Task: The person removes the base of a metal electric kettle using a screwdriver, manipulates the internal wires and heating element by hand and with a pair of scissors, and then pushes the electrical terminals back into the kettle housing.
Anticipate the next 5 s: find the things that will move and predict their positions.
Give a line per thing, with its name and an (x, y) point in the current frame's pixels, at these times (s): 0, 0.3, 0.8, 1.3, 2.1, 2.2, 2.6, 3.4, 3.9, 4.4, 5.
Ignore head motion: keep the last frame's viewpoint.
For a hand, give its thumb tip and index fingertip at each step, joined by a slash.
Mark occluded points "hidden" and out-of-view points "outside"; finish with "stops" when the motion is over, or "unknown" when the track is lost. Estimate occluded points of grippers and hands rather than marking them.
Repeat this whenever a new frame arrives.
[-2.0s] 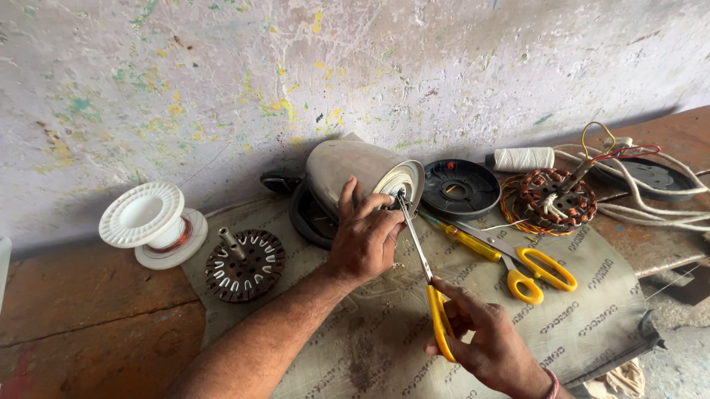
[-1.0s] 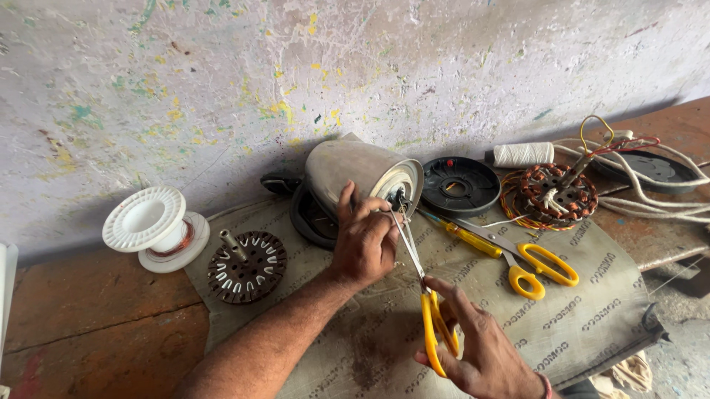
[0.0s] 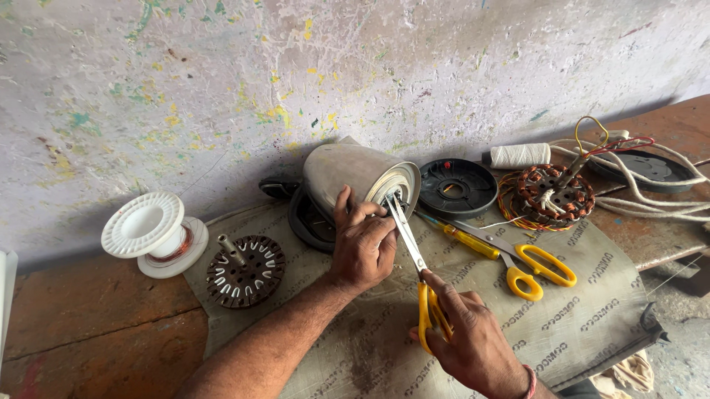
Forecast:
yellow-handled scissors: (424, 275) (423, 276) (424, 280) (432, 276) (430, 280) (432, 280) (445, 268) (504, 247) (493, 247) stops
right hand: (417, 334)/(423, 266) (414, 336)/(420, 268) (423, 343)/(424, 278) (443, 331)/(437, 279) (428, 338)/(440, 285) (428, 339)/(439, 286) (440, 316)/(453, 276) (491, 278)/(510, 279) (442, 242)/(442, 226) (407, 234)/(413, 230) (412, 234)/(411, 226)

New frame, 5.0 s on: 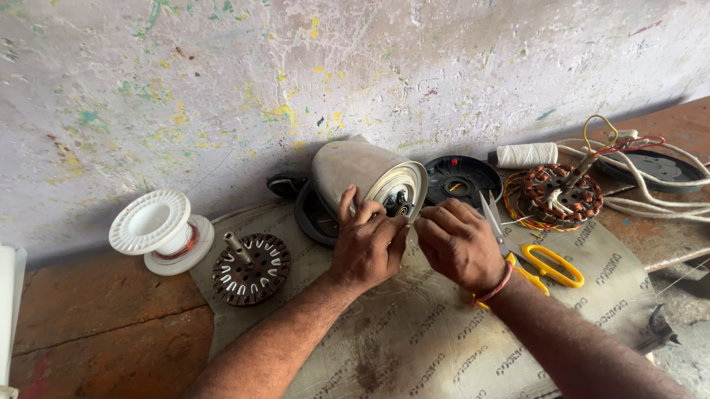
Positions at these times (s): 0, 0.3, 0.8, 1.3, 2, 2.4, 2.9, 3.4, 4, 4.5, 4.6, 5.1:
thin kettle wire: (410, 224) (411, 224) (407, 220) hidden hidden (409, 221) (405, 219) (404, 219) (403, 219) (400, 223) (399, 227) (397, 233)
left hand: (406, 230)/(404, 218) (405, 228)/(401, 227) (404, 226)/(401, 224) (403, 227)/(401, 223) (401, 226)/(400, 223) (401, 226)/(399, 226) (397, 225)/(398, 222) (400, 224)/(398, 219) (401, 223)/(399, 218) (404, 229)/(401, 211) (404, 231)/(403, 205) (388, 231)/(408, 227)
right hand: (419, 232)/(418, 223) (416, 232)/(417, 226) (429, 243)/(415, 219) (432, 212)/(436, 220) (435, 212)/(433, 208) (415, 220)/(428, 231) (422, 234)/(411, 221) (426, 225)/(425, 220) (415, 222)/(410, 219) (415, 221)/(413, 227) (414, 225)/(412, 231) (404, 235)/(401, 240)

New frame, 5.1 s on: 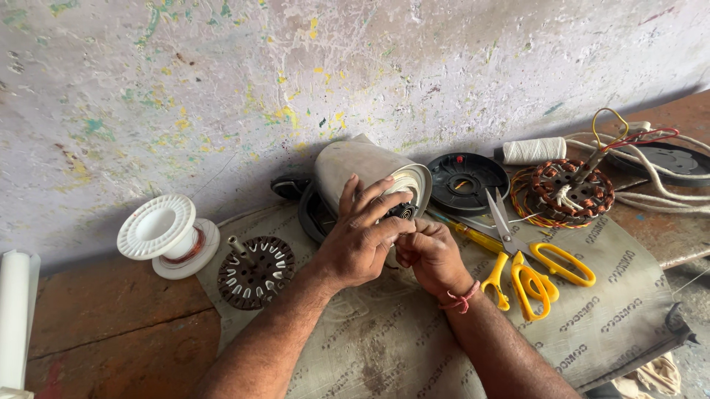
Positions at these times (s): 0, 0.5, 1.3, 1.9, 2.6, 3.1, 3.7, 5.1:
left hand: (389, 233)/(409, 229) (395, 231)/(397, 230) (390, 224)/(389, 221) (389, 223)/(390, 220) (388, 219)/(387, 218) (382, 217)/(387, 201) (370, 206)/(375, 179) unknown
right hand: (407, 237)/(404, 241) (406, 237)/(405, 238) (393, 235)/(396, 230) (395, 235)/(398, 238) (397, 234)/(400, 228) (396, 232)/(398, 232) (398, 224)/(402, 222) (394, 229)/(396, 226)

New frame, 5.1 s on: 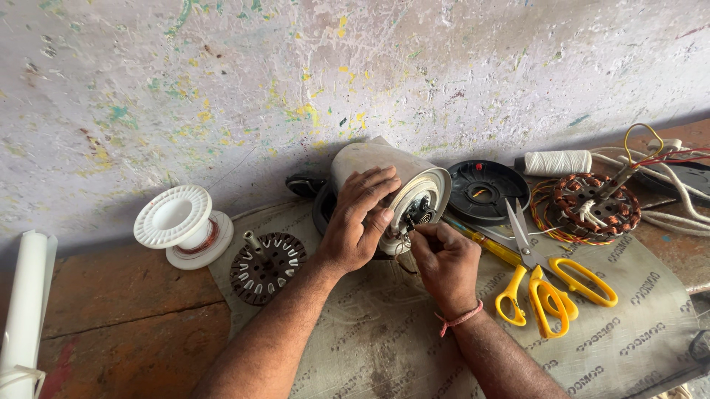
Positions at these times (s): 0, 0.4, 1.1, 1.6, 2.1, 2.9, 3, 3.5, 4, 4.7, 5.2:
thin kettle wire: (409, 228) (407, 233) (408, 230) (406, 232) (406, 234) (405, 234) (406, 234) (405, 235) (405, 235) (415, 239) (423, 238)
right hand: (412, 234)/(415, 230) (411, 235)/(414, 233) (414, 230)/(418, 225) (411, 231)/(416, 225) (410, 234)/(412, 225) (413, 230)/(420, 224) (410, 232)/(416, 228) (412, 234)/(421, 224) (409, 238)/(414, 231) (419, 244)/(428, 219) (429, 245)/(432, 239)

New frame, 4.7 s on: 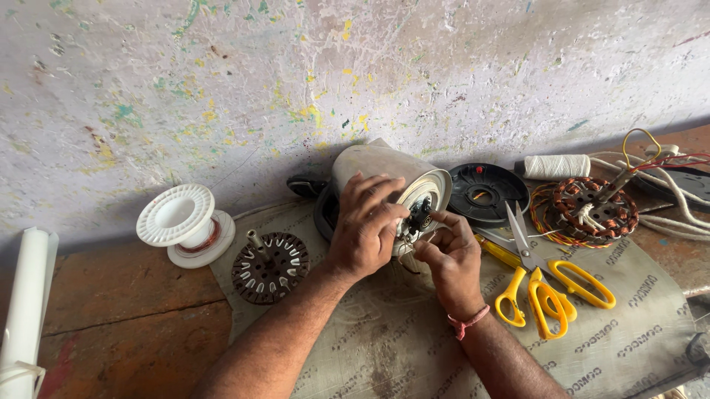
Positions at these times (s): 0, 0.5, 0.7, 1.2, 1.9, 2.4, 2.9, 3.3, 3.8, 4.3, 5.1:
yellow-handled scissors: (527, 259) (527, 259) (527, 259) (527, 259) (527, 259) (527, 259) (527, 259) (527, 259) (529, 266) (555, 261) (463, 305)
thin kettle wire: (416, 241) (425, 240) (426, 243) (428, 239) (431, 234) (428, 233) (427, 227) hidden hidden hidden (419, 229)
left hand: (396, 216)/(404, 209) (420, 251)/(430, 225) (431, 254)/(430, 235) (424, 243)/(422, 243) (421, 242)/(418, 241) (420, 239)/(417, 238) (415, 237)/(417, 236) (419, 238)/(418, 235) (424, 241)/(423, 228) (421, 236)/(418, 230) (419, 233)/(416, 230)
right hand: (420, 246)/(429, 221) (431, 246)/(434, 240) (429, 250)/(432, 245) (482, 206)/(472, 215) (443, 246)/(440, 240) (439, 237)/(445, 239) (447, 242)/(437, 233) (451, 232)/(456, 223) (504, 314)/(529, 284) (557, 316)/(564, 264) (467, 374)/(464, 298)

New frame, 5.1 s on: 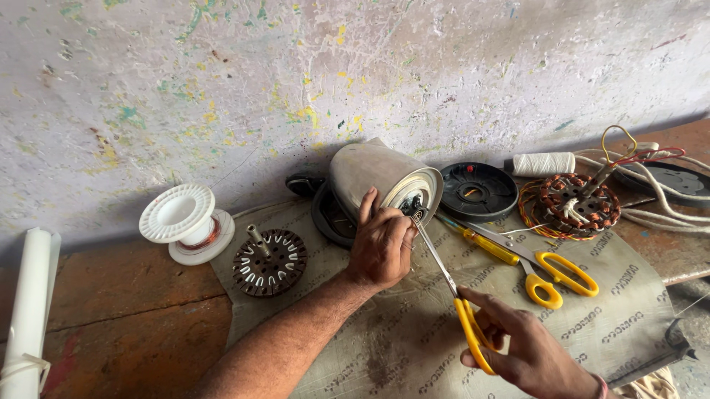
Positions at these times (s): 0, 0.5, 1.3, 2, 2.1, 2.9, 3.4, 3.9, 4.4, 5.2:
yellow-handled scissors: (456, 295) (458, 291) (461, 292) (504, 260) (505, 246) (497, 244) (497, 244) (496, 246) (489, 293) (454, 286)
right hand: (460, 359)/(457, 288) (469, 345)/(460, 284) (470, 359)/(463, 283) (485, 289)/(505, 281) (492, 279)/(503, 272) (423, 228)/(425, 227) (471, 222)/(477, 220) (484, 284)/(499, 268) (502, 347)/(494, 290) (464, 342)/(454, 285)

